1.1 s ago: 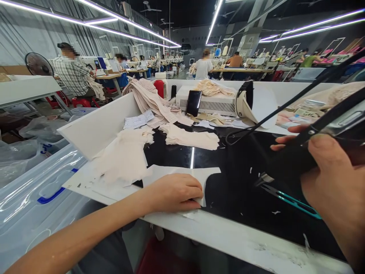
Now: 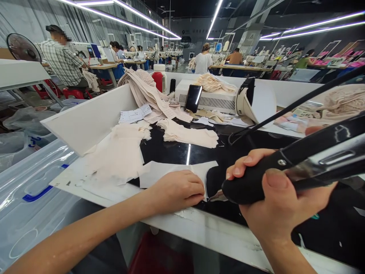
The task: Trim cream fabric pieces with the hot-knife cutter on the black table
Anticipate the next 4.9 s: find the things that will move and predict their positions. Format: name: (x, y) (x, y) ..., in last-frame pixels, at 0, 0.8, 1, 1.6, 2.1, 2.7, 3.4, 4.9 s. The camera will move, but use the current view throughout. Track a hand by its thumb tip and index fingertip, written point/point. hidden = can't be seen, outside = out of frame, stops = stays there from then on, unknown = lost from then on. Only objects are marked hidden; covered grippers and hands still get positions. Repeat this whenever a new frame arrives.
cream fabric piece: (180, 170) (180, 169) (180, 169) (179, 170) (178, 170) (178, 170) (180, 170) (186, 182)
black hot-knife cutter: hidden hidden hidden hidden (260, 166) (271, 164) (281, 156) hidden
left hand: (203, 196)/(202, 199) (208, 196)/(203, 197) (206, 193)/(202, 194) (200, 193)/(205, 198) (202, 199)/(201, 200) (202, 199)/(202, 199) (203, 199)/(203, 198) (194, 212)/(197, 209)
right hand: (253, 163)/(294, 157) (245, 162)/(287, 159) (242, 162)/(291, 158) (246, 162)/(287, 152) (243, 161)/(283, 147) (244, 162)/(289, 157) (244, 156)/(287, 148) (252, 167)/(282, 162)

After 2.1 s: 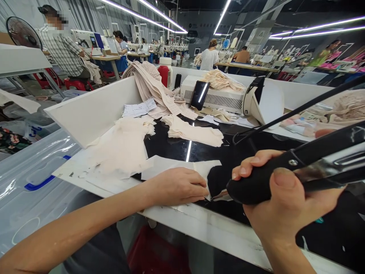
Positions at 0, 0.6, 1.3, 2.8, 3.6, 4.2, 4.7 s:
cream fabric piece: (182, 167) (183, 167) (184, 166) (190, 179) (177, 180) stops
black hot-knife cutter: (305, 164) (310, 163) (311, 156) (341, 167) (318, 141) (324, 139) (316, 142)
left hand: (206, 196)/(205, 197) (206, 197)/(206, 196) (207, 197)/(207, 196) (199, 209)/(201, 206) (218, 192)/(220, 186) stops
right hand: (260, 160)/(305, 147) (260, 161)/(311, 158) (260, 155)/(308, 149) (270, 166)/(302, 163) (270, 136)/(306, 131) (270, 136)/(312, 126) (272, 136)/(309, 129)

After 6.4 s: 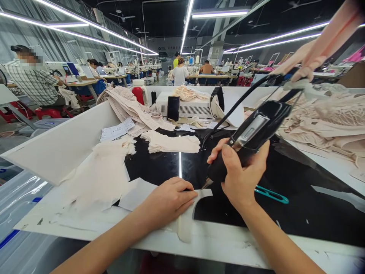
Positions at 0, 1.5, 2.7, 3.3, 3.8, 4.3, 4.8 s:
cream fabric piece: (170, 202) (171, 202) (167, 187) (172, 186) (171, 185) (172, 184) (175, 187)
black hot-knife cutter: (248, 139) (268, 145) (280, 159) (276, 162) (263, 145) (251, 146) (255, 151)
left hand: (196, 199)/(198, 197) (194, 199)/(198, 197) (177, 195)/(185, 201) (196, 231)/(194, 203) (198, 234)/(197, 201) (199, 232)/(197, 202) (191, 200)/(192, 192)
right hand: (220, 141)/(240, 137) (234, 148)/(254, 143) (230, 165)/(264, 162) (227, 168)/(260, 165) (226, 148)/(253, 148) (216, 148)/(241, 144) (215, 156)/(242, 152)

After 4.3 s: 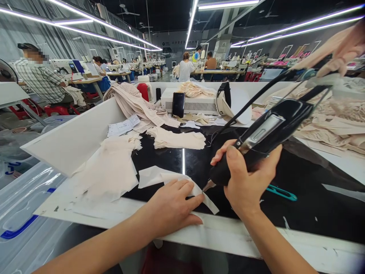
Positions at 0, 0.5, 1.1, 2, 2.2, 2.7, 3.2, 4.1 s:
black hot-knife cutter: (259, 141) (264, 145) (266, 146) (260, 149) (262, 139) (245, 140) (243, 136) (242, 128)
left hand: (204, 225)/(202, 197) (196, 195)/(197, 187) (190, 200)/(194, 190) (190, 218)/(195, 199) (190, 218)/(196, 199) (191, 219)/(196, 199) (192, 219)/(197, 200) (168, 182)/(170, 186)
right hand: (224, 143)/(249, 138) (222, 150)/(250, 146) (223, 152)/(250, 150) (222, 153)/(246, 156) (225, 145)/(253, 147) (214, 144)/(237, 146) (213, 140)/(235, 142) (212, 135)/(227, 130)

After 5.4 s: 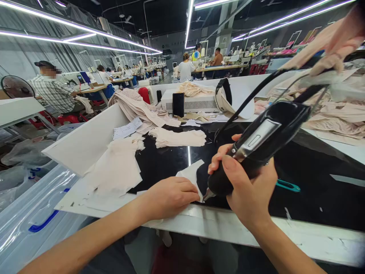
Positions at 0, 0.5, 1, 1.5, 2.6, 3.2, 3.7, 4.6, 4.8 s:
cream fabric piece: (188, 179) (186, 181) (184, 180) (185, 180) (184, 182) (184, 181) (185, 182) (191, 199) (191, 199)
black hot-knife cutter: (257, 146) (260, 147) (260, 143) (263, 142) (250, 136) (245, 136) (240, 133) (247, 140) (247, 140)
left hand: (191, 198)/(201, 203) (193, 202)/(199, 200) (197, 200)/(200, 199) (197, 205)/(201, 205) (196, 204)/(202, 199) (196, 205)/(202, 199) (199, 210)/(203, 199) (195, 204)/(196, 199) (194, 205)/(196, 200)
right hand: (219, 153)/(231, 147) (221, 153)/(237, 141) (222, 152)/(238, 140) (223, 152)/(239, 140) (214, 145)/(232, 134) (212, 142)/(228, 134) (208, 140)/(226, 130) (213, 149)/(232, 135) (211, 148)/(231, 136)

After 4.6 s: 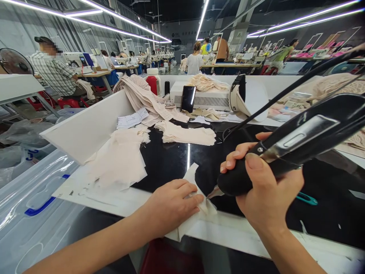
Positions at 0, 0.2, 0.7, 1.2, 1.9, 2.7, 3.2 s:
cream fabric piece: (197, 199) (196, 199) (196, 200) (198, 200) (189, 212) (192, 214) (193, 214)
black hot-knife cutter: (285, 145) (285, 144) (272, 137) (262, 135) (276, 140) (273, 141) (271, 136)
left hand: (202, 206)/(202, 200) (200, 206)/(202, 201) (198, 206)/(199, 198) (207, 229)/(204, 202) (189, 186)/(193, 188) (191, 212)/(194, 195) (191, 215)/(197, 195)
right hand: (238, 151)/(260, 137) (236, 149)/(259, 138) (230, 144)/(249, 134) (224, 140)/(243, 131) (231, 148)/(250, 135) (229, 147)/(249, 143) (228, 141)/(250, 134)

